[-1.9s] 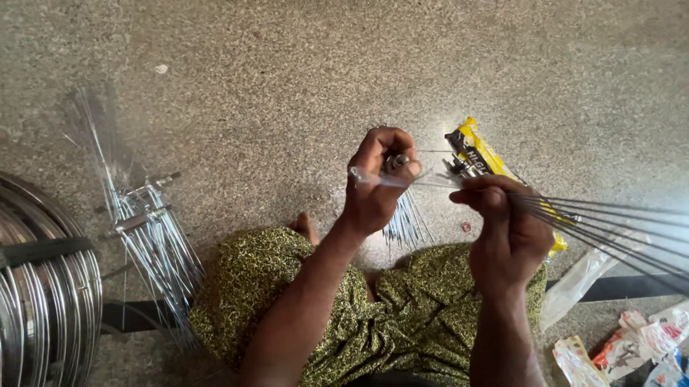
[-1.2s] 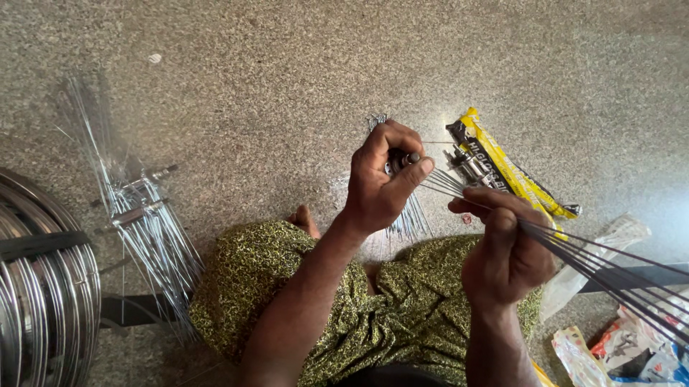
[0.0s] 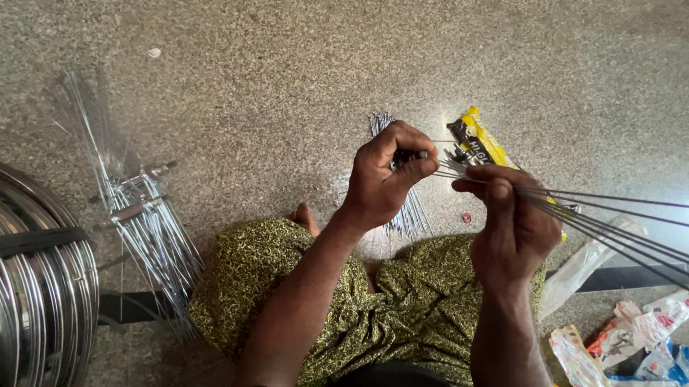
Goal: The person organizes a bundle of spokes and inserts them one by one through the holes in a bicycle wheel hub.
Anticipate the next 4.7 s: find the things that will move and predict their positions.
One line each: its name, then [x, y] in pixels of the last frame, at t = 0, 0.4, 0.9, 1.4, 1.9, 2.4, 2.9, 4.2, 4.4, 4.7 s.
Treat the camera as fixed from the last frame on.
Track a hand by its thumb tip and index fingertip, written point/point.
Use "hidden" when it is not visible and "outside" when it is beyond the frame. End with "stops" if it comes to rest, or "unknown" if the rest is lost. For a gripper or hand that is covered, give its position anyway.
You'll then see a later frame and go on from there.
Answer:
bundle of metal spokes: [544, 202] [545, 202] [552, 205] [546, 202] [548, 198] [557, 199] [542, 181] [546, 197] [548, 199] [444, 178]
left hand: [436, 163]/[427, 157] [436, 165]/[429, 159] [430, 159]/[433, 152] [437, 166]/[439, 157] [438, 167]/[440, 158] [419, 154]/[430, 152] [428, 164]/[431, 161] [430, 172]/[421, 170] [433, 174]/[424, 170] [433, 172]/[431, 166]
right hand: [504, 180]/[483, 170] [494, 179]/[475, 171] [501, 182]/[479, 173] [493, 179]/[472, 172] [484, 177]/[467, 173] [510, 183]/[488, 176] [459, 180]/[453, 176] [490, 178]/[468, 174] [486, 177]/[466, 174] [454, 193]/[450, 186]

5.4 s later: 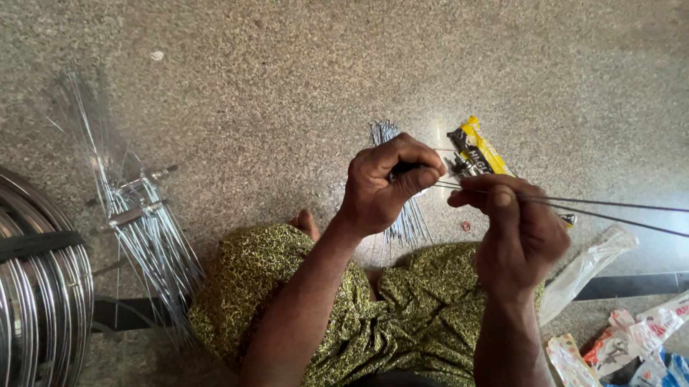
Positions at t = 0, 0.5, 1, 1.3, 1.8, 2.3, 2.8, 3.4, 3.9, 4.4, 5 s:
metal bicycle wheel hub: [401, 172] [400, 171] [402, 176] [403, 180] [383, 164] [374, 149] [377, 157] [402, 173] [404, 174] [388, 171] [390, 147]
bundle of metal spokes: [549, 201] [555, 176] [561, 148] [557, 135] hidden hidden hidden hidden hidden hidden hidden
single metal spoke: hidden hidden hidden hidden hidden hidden [506, 244] [586, 119] [600, 117] hidden hidden
left hand: [435, 174]/[435, 169] [430, 177]/[433, 171] [429, 181]/[432, 180] [430, 184]/[434, 181] [400, 158]/[401, 154] [392, 148]/[387, 133] [410, 158]/[401, 151] [434, 181]/[427, 175] [437, 186]/[430, 176] [420, 174]/[414, 168] [403, 144]/[405, 140]
right hand: [506, 185]/[482, 181] [448, 191]/[449, 188] [529, 158]/[506, 146] [493, 151]/[479, 140] [410, 188]/[419, 190] [395, 223]/[393, 238] [492, 192]/[481, 182] [560, 136]/[661, 105] [558, 129]/[659, 99] [414, 177]/[423, 169] [400, 179]/[396, 181]

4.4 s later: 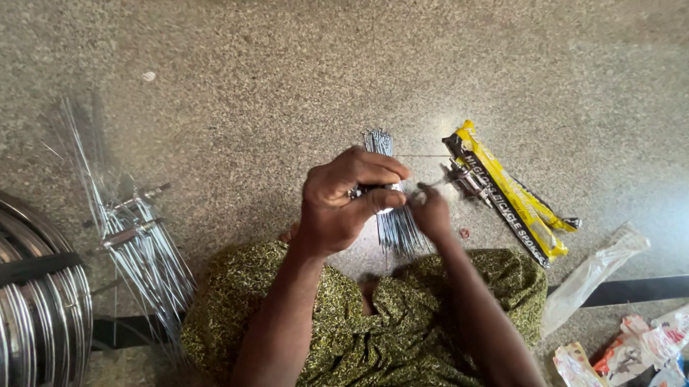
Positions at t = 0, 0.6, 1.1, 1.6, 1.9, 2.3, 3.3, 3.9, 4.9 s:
metal bicycle wheel hub: [368, 193] [369, 169] [374, 189] [398, 190] [399, 195] [398, 199] [396, 193] [392, 198] [389, 192]
bundle of metal spokes: hidden [401, 187] [445, 220] [603, 258] [596, 231] [443, 142] [554, 182] [428, 157] [557, 176]
left hand: [400, 196]/[394, 189] [382, 166]/[384, 162] [395, 179]/[397, 171] [426, 195]/[421, 183] [429, 197]/[424, 182] [429, 197]/[425, 185] [427, 195]/[423, 182] [419, 193]/[417, 180] [417, 189]/[414, 180]
right hand: [410, 188]/[419, 178] [397, 189]/[394, 190] [446, 213]/[438, 209] [595, 251]/[566, 229] [565, 220]/[534, 207] [472, 198]/[468, 198] [526, 173]/[501, 182] [441, 188]/[446, 193] [522, 172]/[493, 178]

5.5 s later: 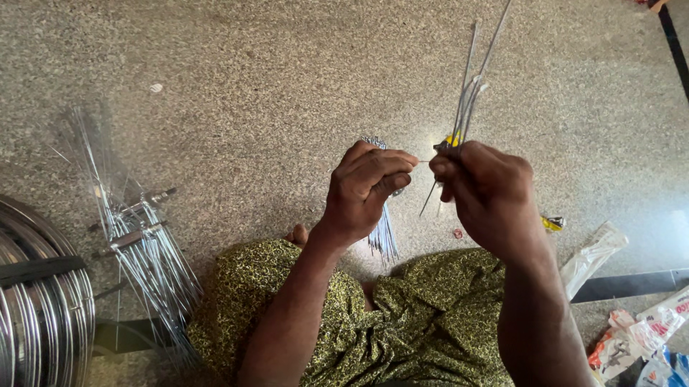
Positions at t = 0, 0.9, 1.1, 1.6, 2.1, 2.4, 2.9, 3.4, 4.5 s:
bundle of metal spokes: [458, 134] [515, 139] [504, 143] [531, 138] [546, 138] [556, 169] [547, 169] [426, 154] [420, 130]
right hand: [449, 159]/[444, 165] [473, 145]/[466, 170] [452, 157]/[446, 172] [498, 141]/[479, 144] [489, 155]/[474, 151] [532, 164]/[496, 167] [503, 168]/[475, 175] [418, 177]/[429, 181] [455, 10]/outside

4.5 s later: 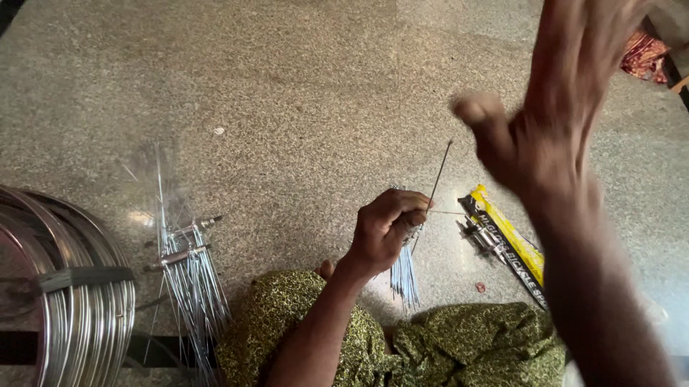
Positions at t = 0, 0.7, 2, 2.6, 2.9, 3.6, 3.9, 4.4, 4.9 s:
metal bicycle wheel hub: [410, 224] [400, 218] [444, 299] [422, 258] [449, 248] [542, 330] [516, 291] [465, 214] [459, 157]
left hand: [424, 213]/[425, 209] [411, 209]/[413, 208] [485, 307]/[488, 293] [432, 304]/[443, 245] [446, 288]/[444, 265] [459, 147]/[442, 169] [582, 143]/[531, 138] [476, 218]/[459, 182] [459, 112]/[458, 111]
right hand: [463, 88]/outside [449, 100]/outside [419, 313]/[419, 260] [436, 284]/[438, 291] [500, 289]/[492, 270] [579, 320]/[546, 282] [510, 231]/[469, 217] [557, 159]/[486, 158] [564, 124]/[536, 96]

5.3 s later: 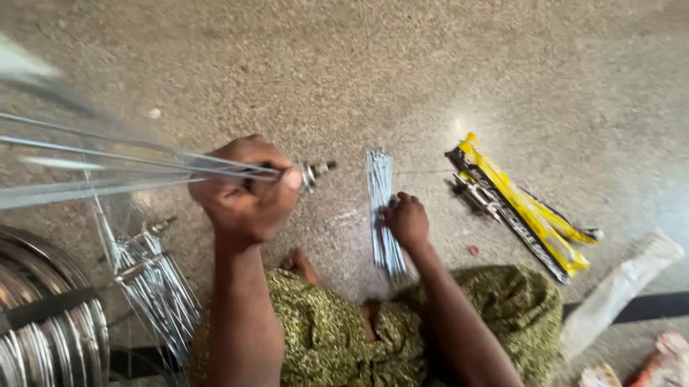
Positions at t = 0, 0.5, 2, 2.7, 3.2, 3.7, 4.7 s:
metal bicycle wheel hub: [300, 176] [275, 220] [343, 245] [340, 273] [333, 266] [339, 268] [326, 217]
bundle of metal spokes: hidden [405, 199] [436, 223] [497, 272] [496, 243] [468, 281] [447, 253]
left hand: [289, 174]/[279, 175] [196, 216]/[197, 197] [289, 240]/[281, 230] [265, 258]/[269, 243] [261, 252]/[265, 237] [265, 238]/[270, 228] [245, 118]/[262, 142]
right hand: [386, 210]/[399, 197] [400, 206]/[394, 206] [429, 227]/[415, 214] [612, 352]/[561, 326] [608, 329]/[557, 333] [452, 275]/[438, 252] [576, 320]/[525, 284]

